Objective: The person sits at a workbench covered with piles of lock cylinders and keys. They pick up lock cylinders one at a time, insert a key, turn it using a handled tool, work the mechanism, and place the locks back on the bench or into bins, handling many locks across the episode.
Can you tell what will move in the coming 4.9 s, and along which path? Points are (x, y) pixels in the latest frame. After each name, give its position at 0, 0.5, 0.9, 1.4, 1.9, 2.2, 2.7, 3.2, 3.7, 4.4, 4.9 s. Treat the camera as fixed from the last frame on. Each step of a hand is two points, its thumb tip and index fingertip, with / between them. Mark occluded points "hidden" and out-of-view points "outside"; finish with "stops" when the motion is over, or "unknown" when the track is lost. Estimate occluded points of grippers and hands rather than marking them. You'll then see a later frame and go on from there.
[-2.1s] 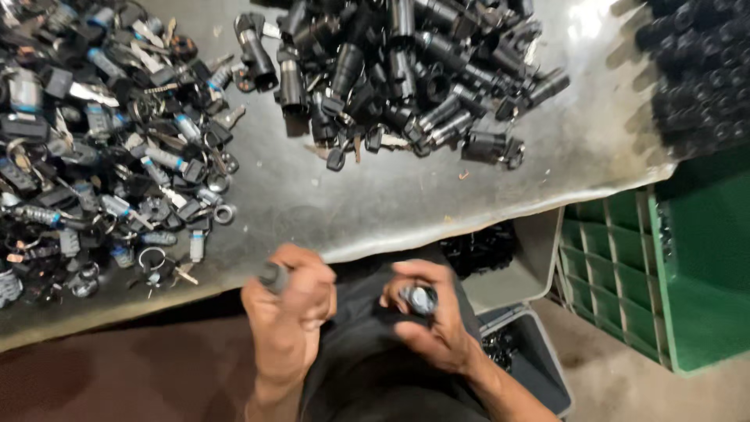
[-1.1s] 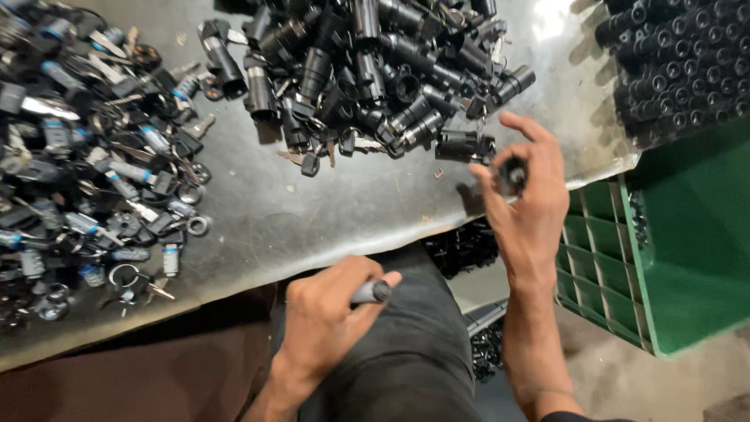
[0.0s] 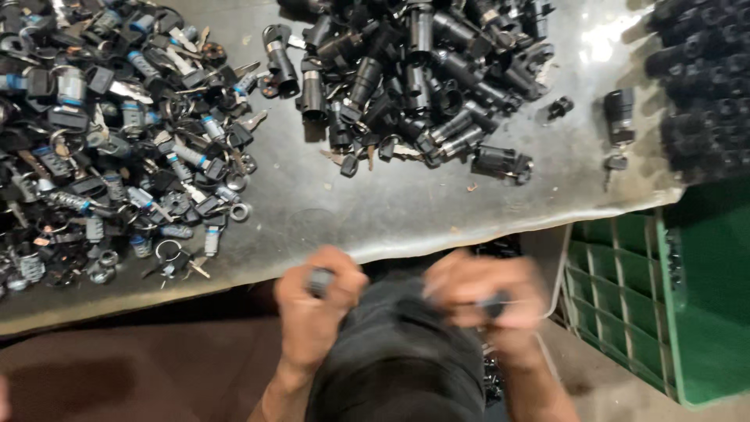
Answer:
gray-handled screwdriver: (319, 282) (246, 350) (265, 349) (258, 374) (222, 369) (309, 363) (309, 334) (82, 276) (142, 310) (326, 329) (328, 312)
black lock housing: (492, 304) (353, 337) (348, 345) (343, 348) (335, 361) (377, 324) (367, 296) (366, 302) (322, 307) (384, 323) (476, 299)
silver lock core with key: hidden hidden hidden hidden hidden hidden (354, 303) (99, 207) hidden hidden hidden
left hand: (368, 271)/(357, 286) (171, 375)/(270, 360) (213, 364)/(285, 368) (212, 386)/(285, 384) (168, 385)/(251, 391) (353, 353)/(333, 352) (346, 320)/(336, 302) (109, 230)/(95, 233) (163, 262)/(158, 258) (352, 313)/(350, 300) (353, 295)/(347, 287)
right hand: (471, 323)/(467, 299) (361, 351)/(352, 318) (365, 362)/(353, 324) (355, 361)/(351, 331) (364, 375)/(345, 340) (414, 333)/(390, 298) (424, 279)/(390, 246) (416, 288)/(391, 248) (353, 304)/(355, 253) (386, 320)/(400, 283) (468, 303)/(487, 277)

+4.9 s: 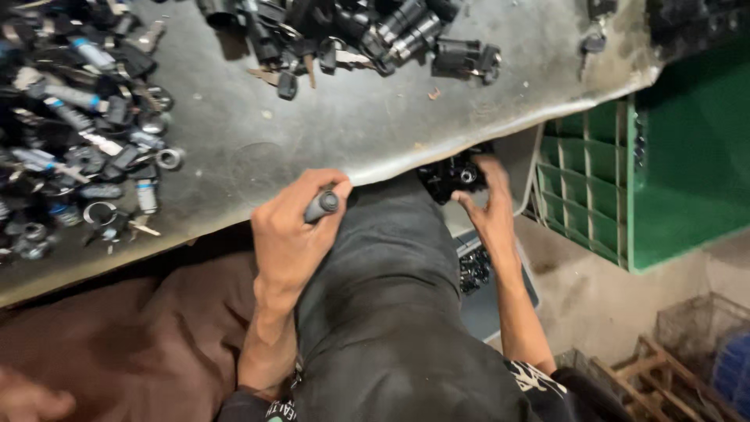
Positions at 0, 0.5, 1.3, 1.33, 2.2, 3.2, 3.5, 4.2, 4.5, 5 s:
gray-handled screwdriver: (321, 206) (314, 230) (222, 305) (222, 308) (277, 296) (270, 295) (273, 288) (277, 248) (224, 320) (277, 296)
black lock cylinder with keys: (464, 59) (475, 51) (378, 248) (376, 247) (380, 253) (418, 279) (415, 277) (405, 266) hidden hidden
left hand: (344, 186)/(337, 179) (337, 204)/(330, 200) (149, 361)/(265, 299) (151, 364)/(269, 301) (229, 333)/(318, 292) (212, 322)/(314, 306) (213, 313)/(319, 298) (243, 253)/(317, 262) (145, 370)/(283, 316) (227, 339)/(326, 296)
right hand: (457, 187)/(475, 158) (457, 66)/(485, 26) (359, 251)/(352, 236) (359, 252)/(352, 236) (369, 265)/(351, 246) (390, 287)/(386, 266) (399, 296)/(381, 268) (385, 287)/(369, 259) (373, 288)/(363, 271) (406, 251)/(392, 249)

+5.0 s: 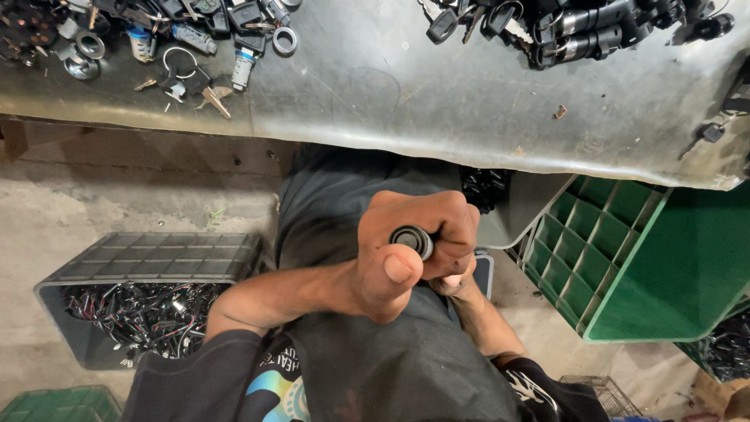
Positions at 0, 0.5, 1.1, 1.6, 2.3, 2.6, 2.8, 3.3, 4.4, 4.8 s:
gray-handled screwdriver: (411, 243) (419, 242) (463, 207) (351, 244) (401, 235) (403, 240) (386, 213) (396, 236) (419, 212) (414, 210)
black lock cylinder with keys: hidden hidden hidden hidden (464, 220) (464, 208) (462, 207) (460, 196) (445, 235) (441, 246)
left hand: (391, 268)/(430, 261) (425, 266)/(450, 256) (482, 214)/(453, 239) (348, 302)/(408, 273) (437, 223)/(429, 202) (431, 218)/(423, 204) (436, 219)/(424, 206) (430, 209)/(420, 198) (415, 219)/(425, 243) (407, 208)/(416, 237)
right hand: (455, 244)/(435, 236) (425, 256)/(417, 253) (423, 241)/(417, 234) (424, 274)/(419, 249) (482, 253)/(452, 215) (462, 236)/(484, 199) (463, 228)/(476, 200) (469, 222)/(456, 164) (420, 248)/(419, 231) (437, 253)/(420, 231)

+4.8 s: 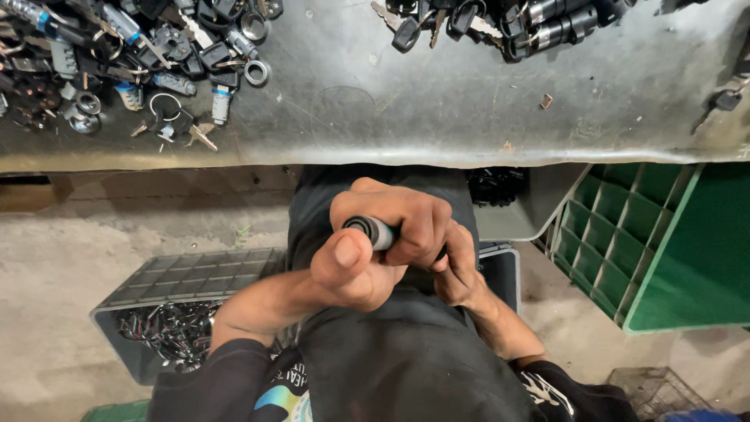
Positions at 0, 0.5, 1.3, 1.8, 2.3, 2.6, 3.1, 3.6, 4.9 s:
gray-handled screwdriver: (371, 232) (372, 234) (372, 237) (371, 237) (359, 291) (339, 335) (306, 409) outside hidden
black lock cylinder with keys: (441, 251) (424, 263) hidden hidden hidden hidden hidden hidden hidden
left hand: (347, 238)/(388, 255) (406, 204)/(389, 243) (354, 226)/(381, 260) (338, 227)/(379, 264) (310, 298)/(367, 310) (389, 394)/(391, 361) (370, 409)/(367, 414) outside (323, 232)/(337, 258)
right hand: (435, 259)/(420, 237) (439, 270)/(412, 261) (438, 269)/(420, 263) (438, 265)/(425, 258) (440, 290)/(420, 269) (420, 295)/(414, 281) (412, 318)/(406, 294) (412, 325)/(406, 304) (378, 292)/(372, 270)

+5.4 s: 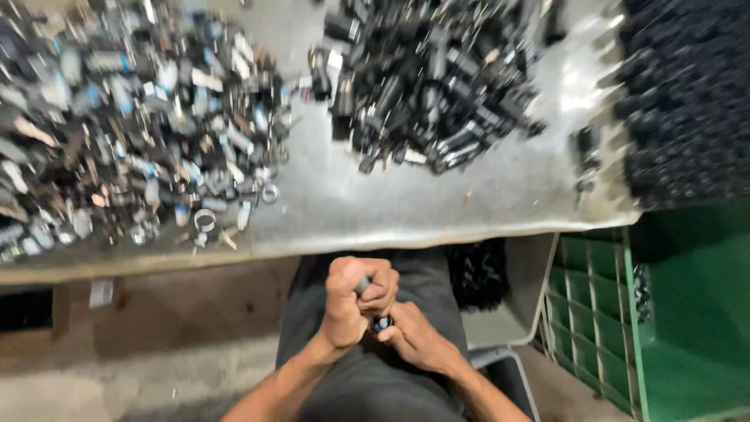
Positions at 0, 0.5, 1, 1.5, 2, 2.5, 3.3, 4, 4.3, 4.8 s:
gray-handled screwdriver: (363, 285) (348, 284) (341, 294) (336, 290) (368, 297) (376, 333) (348, 286) (337, 284) (337, 282) (337, 274)
black lock cylinder with keys: (382, 324) (378, 308) (398, 328) (407, 302) (419, 270) (427, 278) (575, 138) stops
small black lock cap: (533, 129) (533, 129) (533, 129) (533, 129) (533, 129) (533, 129) (533, 129) (570, 123) (588, 120) hidden
left hand: (353, 257)/(360, 298) (333, 270)/(346, 299) (325, 286)/(347, 319) (319, 284)/(353, 314) (400, 298)/(392, 274) (398, 303)/(390, 299) (375, 270)/(372, 263) (365, 268)/(361, 260) (365, 266)/(361, 261) (363, 260)/(360, 253)
right hand: (385, 334)/(370, 311) (369, 324)/(370, 304) (398, 353)/(387, 327) (403, 345)/(386, 323) (434, 287)/(415, 262) (436, 292)/(412, 276) (559, 144)/(605, 117) (509, 144)/(535, 121) (514, 144)/(525, 129) (517, 148)/(527, 131)

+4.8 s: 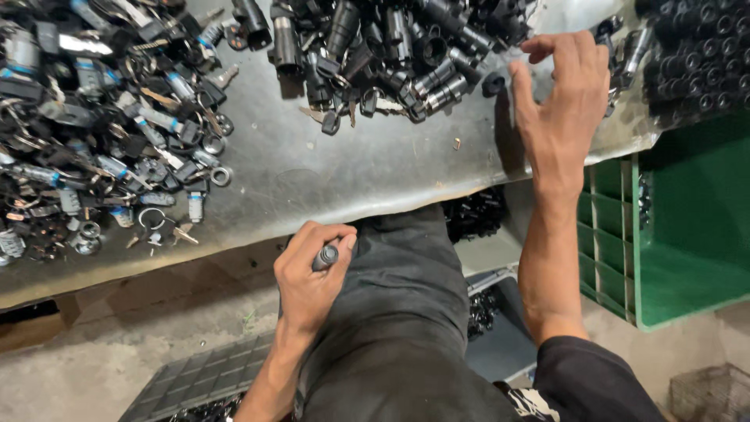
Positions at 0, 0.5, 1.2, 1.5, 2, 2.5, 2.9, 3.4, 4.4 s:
gray-handled screwdriver: (325, 257) (326, 258) (338, 258) (329, 263) (333, 274) (323, 279) (245, 303) (270, 348) (320, 309)
black lock cylinder with keys: hidden hidden (436, 85) (432, 80) (450, 94) stops
black lock cylinder with keys: hidden hidden (403, 121) (403, 121) (403, 121) (443, 160) (398, 277) (381, 288) hidden
left hand: (351, 236)/(347, 230) (352, 237)/(347, 231) (362, 238)/(358, 232) (355, 242)/(349, 236) (359, 250)/(354, 245) (352, 254)/(350, 250) (233, 300)/(276, 295) (271, 375)/(322, 333) (306, 328)/(360, 305)
right hand: (519, 76)/(531, 52) (533, 50)/(569, 13) (377, 146)/(387, 74) (404, 142)/(425, 75) (405, 140)/(432, 105) (411, 171)/(451, 135) (394, 296)/(376, 268) (381, 312)/(365, 276) (399, 288)/(386, 277)

